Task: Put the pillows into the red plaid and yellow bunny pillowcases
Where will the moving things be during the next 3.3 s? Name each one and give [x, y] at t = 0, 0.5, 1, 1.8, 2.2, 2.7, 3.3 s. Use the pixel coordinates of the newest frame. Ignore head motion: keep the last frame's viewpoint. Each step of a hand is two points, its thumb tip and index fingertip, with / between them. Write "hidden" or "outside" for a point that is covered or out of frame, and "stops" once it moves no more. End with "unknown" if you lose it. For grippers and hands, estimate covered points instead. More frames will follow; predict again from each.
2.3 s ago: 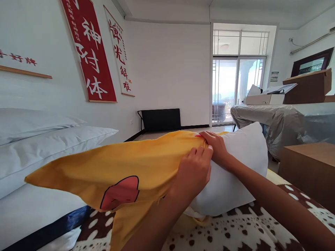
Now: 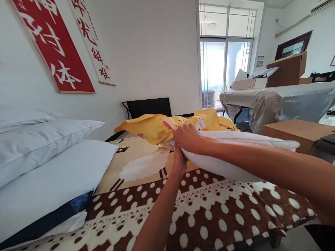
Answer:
white pillow: [225, 162] [191, 160] [180, 172] [186, 159] stops
yellow bunny pillowcase: [160, 128] [158, 124] [178, 137] [174, 138] [177, 134] [182, 144] [182, 147]
right hand: [179, 135]/[179, 136] [166, 158]/[165, 155] [162, 166]/[163, 164] [201, 147]/[195, 135] [206, 139]/[202, 140] [205, 160]/[197, 160] [202, 144]/[203, 146]

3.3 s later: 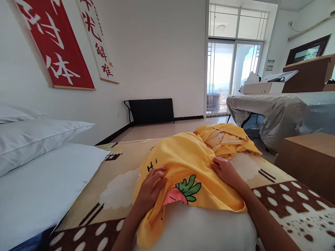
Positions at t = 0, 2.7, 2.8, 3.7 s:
yellow bunny pillowcase: [186, 169] [183, 177] [182, 176] [178, 166]
left hand: [165, 179]/[165, 181] [143, 201]/[136, 204] [143, 201]/[136, 205] [167, 195]/[174, 184]
right hand: [212, 165]/[213, 168] [225, 168]/[225, 169] [225, 169]/[225, 169] [220, 183]/[209, 184]

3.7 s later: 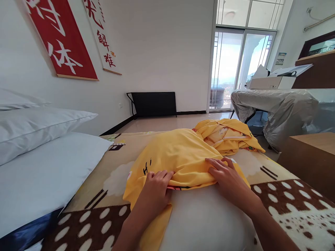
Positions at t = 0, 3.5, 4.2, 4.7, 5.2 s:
white pillow: [199, 209] [171, 141] [177, 172] [184, 172] [178, 171]
yellow bunny pillowcase: [178, 159] hidden [173, 130] stops
left hand: [166, 186]/[174, 176] [105, 155]/[90, 143] unknown
right hand: [220, 178]/[209, 177] [240, 140]/[232, 131] [247, 146]/[237, 141] [214, 184]/[210, 196] [193, 196]/[193, 210]

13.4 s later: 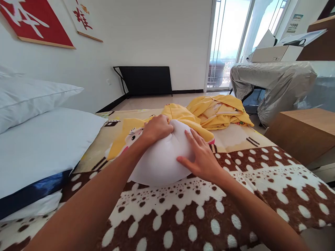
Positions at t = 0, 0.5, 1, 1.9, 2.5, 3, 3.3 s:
white pillow: [165, 155] [161, 169] [154, 165] [154, 160] [160, 157] [167, 147] [185, 136]
yellow bunny pillowcase: [175, 115] [165, 118] [166, 118] [164, 120] [158, 119] [167, 110] [184, 96]
left hand: [167, 131]/[166, 129] [170, 132]/[165, 135] [162, 142]/[160, 136] [143, 142]/[142, 140] [140, 134]/[142, 131] [139, 143]/[142, 142] [155, 126]/[160, 121]
right hand: [181, 155]/[185, 131] [163, 152]/[169, 135] [176, 152]/[179, 136] [138, 171]/[147, 146] [144, 161]/[148, 142] [176, 135]/[176, 125] [209, 125]/[205, 118]

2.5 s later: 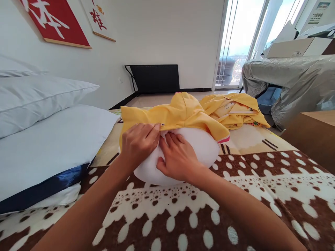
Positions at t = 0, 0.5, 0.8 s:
white pillow: [175, 155] [183, 145] [202, 134]
yellow bunny pillowcase: [175, 115] [184, 107] [204, 91]
left hand: [157, 130]/[159, 128] [156, 140]/[159, 139] [173, 123]/[178, 118]
right hand: [160, 158]/[163, 139] [193, 133]/[192, 122] [229, 124]/[223, 116]

